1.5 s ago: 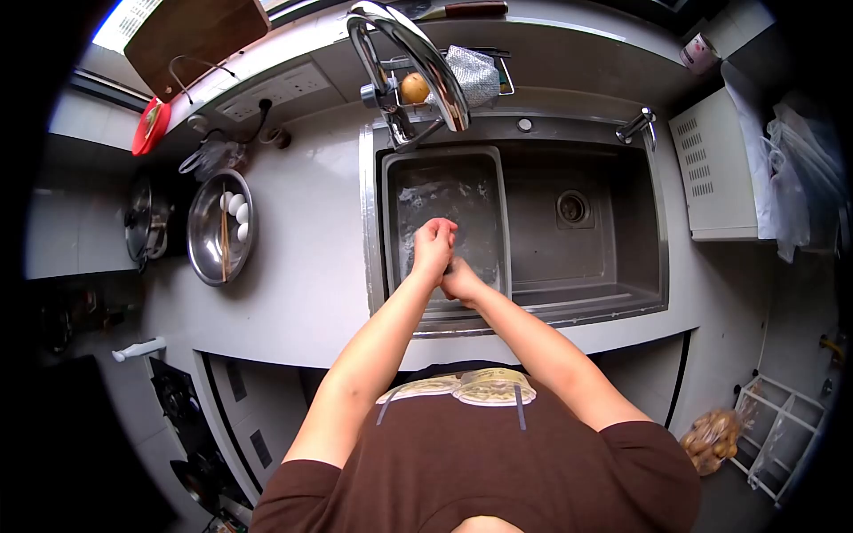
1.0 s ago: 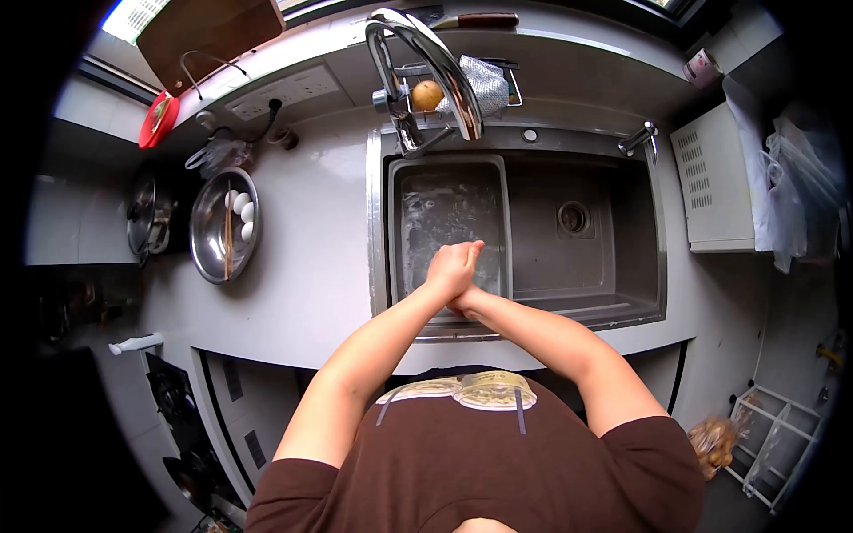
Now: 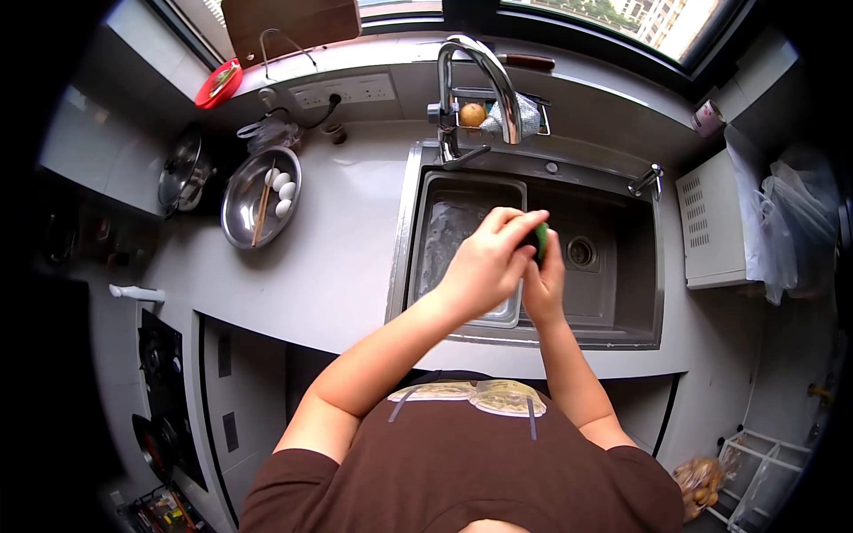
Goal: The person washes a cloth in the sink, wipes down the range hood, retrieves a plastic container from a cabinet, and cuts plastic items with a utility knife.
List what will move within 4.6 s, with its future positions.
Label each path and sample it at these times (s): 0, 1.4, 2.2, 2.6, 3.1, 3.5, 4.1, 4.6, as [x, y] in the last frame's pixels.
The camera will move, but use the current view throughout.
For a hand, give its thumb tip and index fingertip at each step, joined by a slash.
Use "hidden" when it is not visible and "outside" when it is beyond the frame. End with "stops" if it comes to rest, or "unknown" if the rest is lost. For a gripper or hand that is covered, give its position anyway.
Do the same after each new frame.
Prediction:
dark gray and green cloth: [536, 241] [144, 356] [122, 361] [120, 360] [122, 368] [125, 364] [126, 359] [128, 357]
left hand: [524, 250]/[541, 216] [132, 363]/[141, 357] [119, 369]/[122, 364] [121, 365]/[122, 361] [121, 368]/[123, 366] [127, 363]/[130, 357] [120, 370]/[129, 372] [124, 372]/[129, 371]
right hand: [523, 249]/[527, 229] [141, 348]/[142, 348] [123, 364]/[122, 367] [119, 361]/[118, 362] [124, 369]/[120, 361] [123, 366]/[120, 359] [126, 346]/[128, 341] [130, 348]/[128, 344]

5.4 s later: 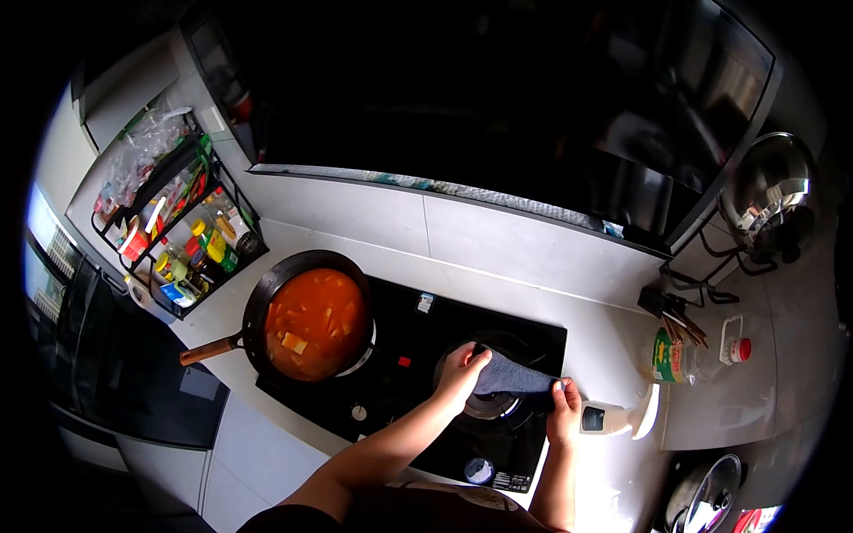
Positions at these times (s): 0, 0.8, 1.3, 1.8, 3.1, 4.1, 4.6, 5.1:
dark gray and green cloth: [510, 376] [506, 378] [529, 370] [761, 148] [234, 4] [231, 64] [702, 79] [469, 18]
left hand: [489, 351]/[488, 358] [488, 360]/[483, 330] [517, 391]/[525, 372] [498, 355]/[504, 353] [468, 343]/[473, 332] [451, 357]/[457, 346] [488, 371]/[488, 365] [490, 370]/[487, 366]
right hand: [557, 382]/[555, 386] [525, 410]/[528, 393] [536, 386]/[511, 376] [735, 153]/[766, 150] [209, 64]/[205, 19] [239, 84]/[215, 63] [679, 80]/[721, 70] [439, 56]/[457, 9]

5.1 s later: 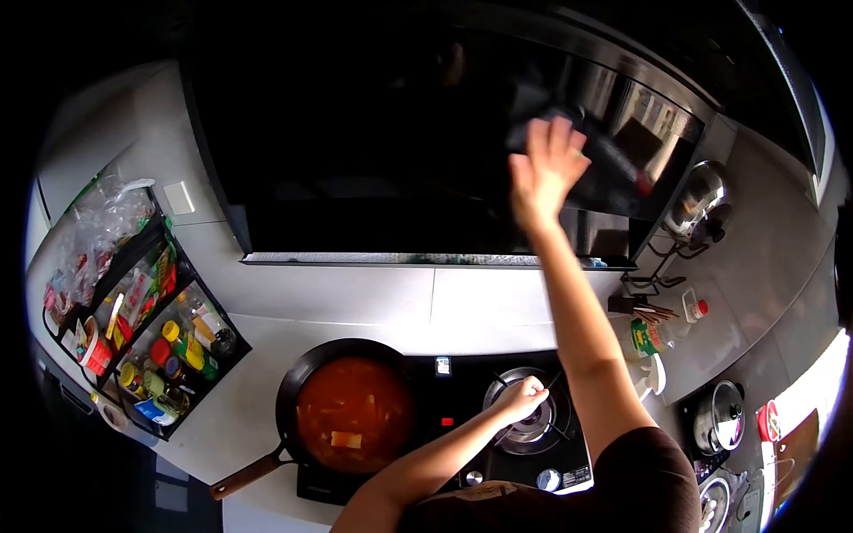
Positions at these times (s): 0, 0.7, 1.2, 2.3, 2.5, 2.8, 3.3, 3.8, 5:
dark gray and green cloth: [544, 131] [252, 172] [559, 182] [644, 198] [604, 192] [597, 237] [617, 233] [618, 237] [261, 210]
left hand: [547, 391]/[538, 391] [524, 389]/[524, 380] [569, 398]/[565, 397] [571, 390]/[565, 393] [573, 392]/[567, 394] [576, 392]/[570, 395] [575, 390]/[570, 393] [560, 369]/[553, 361] [481, 357]/[481, 353]
right hand: [513, 156]/[537, 121] [253, 210]/[239, 200] [554, 203]/[549, 198] [633, 214]/[650, 188] [592, 211]/[591, 186] [591, 250]/[587, 241] [603, 235]/[626, 219] [585, 217]/[610, 208] [253, 247]/[247, 205]

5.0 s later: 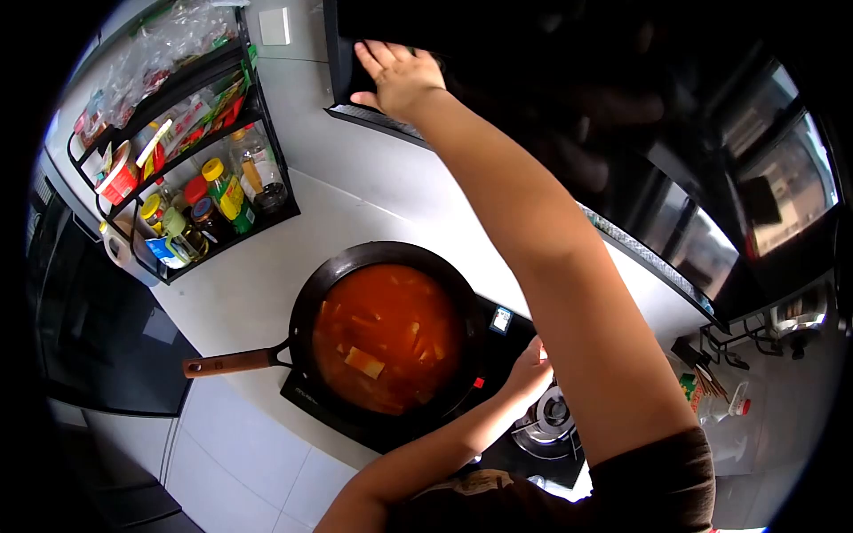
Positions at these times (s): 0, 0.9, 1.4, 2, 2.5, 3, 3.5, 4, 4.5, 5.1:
dark gray and green cloth: [380, 56] [567, 159] [719, 283] [746, 313] [733, 274] [747, 297] [744, 297] [719, 301] [697, 278] [755, 319]
left hand: [567, 347]/[564, 339] [595, 377]/[593, 370] [634, 401]/[629, 394] [645, 405]/[642, 398] stops
right hand: [351, 95]/[363, 44] [564, 202]/[564, 205] [703, 303]/[697, 297] [731, 318]/[742, 314] [721, 288]/[740, 266] [736, 298]/[758, 286] [731, 308]/[751, 301] [708, 298]/[718, 304] [692, 283]/[705, 271] [754, 318]/[762, 314]

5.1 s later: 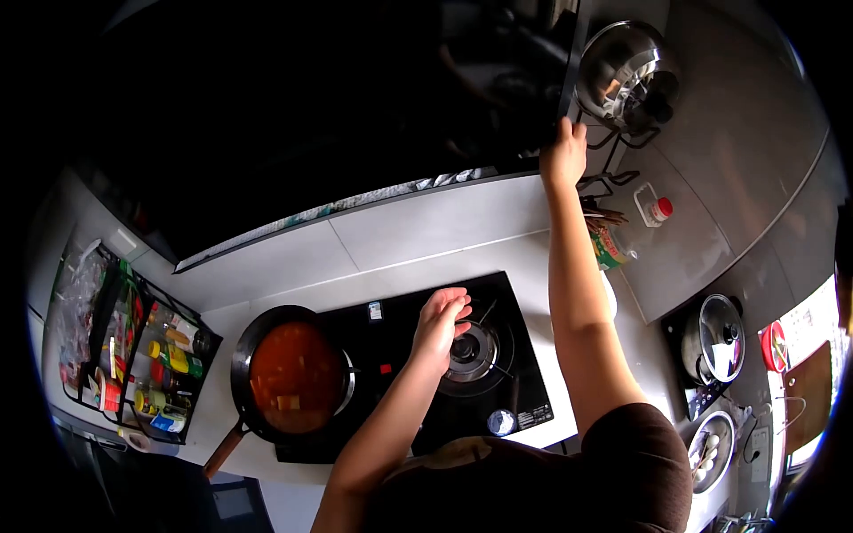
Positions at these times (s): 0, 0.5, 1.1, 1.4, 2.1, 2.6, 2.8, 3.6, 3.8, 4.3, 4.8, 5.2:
dark gray and green cloth: [557, 133] [496, 202] [521, 205] [539, 196] [547, 284] [671, 493] outside hidden outside hidden hidden hidden
left hand: [459, 298]/[463, 291] [455, 298]/[459, 294] [468, 299]/[473, 294] [456, 300]/[461, 294] [532, 322]/[533, 315] [651, 484]/[656, 479] outside outside outside unknown
right hand: [556, 133]/[561, 122] [496, 194]/[494, 168] [517, 199]/[508, 182] [534, 191]/[529, 176] [556, 289]/[552, 260] [672, 496]/[683, 483] outside unknown

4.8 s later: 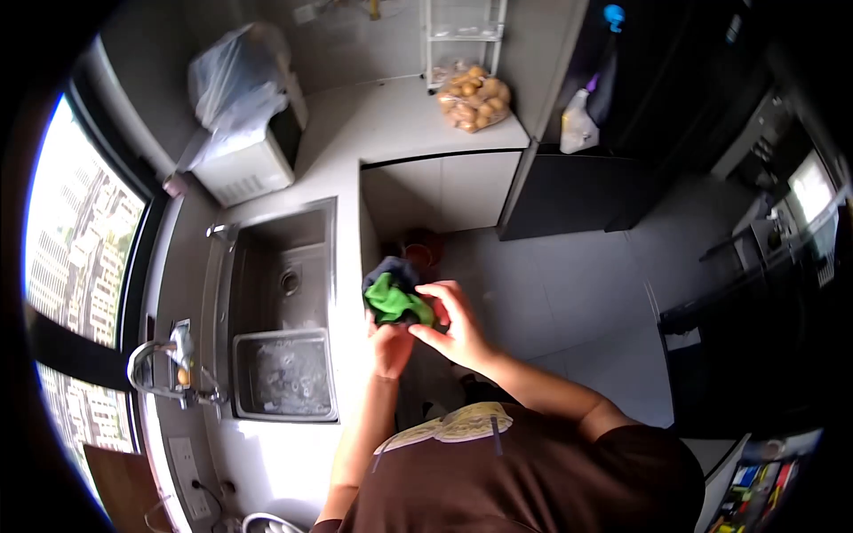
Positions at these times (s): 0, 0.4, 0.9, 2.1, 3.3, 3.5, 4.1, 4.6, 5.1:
dark gray and green cloth: [397, 296] [601, 251] [706, 245] [754, 203] [798, 274] [800, 294] [801, 346] [798, 364] [794, 385]
left hand: [400, 328]/[389, 285] [581, 240]/[594, 226] [701, 228]/[709, 239] [756, 200]/[757, 203] [799, 274]/[799, 278] [802, 295]/[802, 299] [803, 348]/[802, 352] [799, 367]/[798, 370] [796, 388]/[794, 393]
right hand: [412, 327]/[421, 291] [599, 285]/[609, 275] [710, 256]/[716, 252] [762, 214]/[759, 218] [795, 290]/[795, 292] [799, 305]/[800, 309] [795, 358]/[794, 362] [786, 393]/[784, 394] [785, 401]/[785, 405]

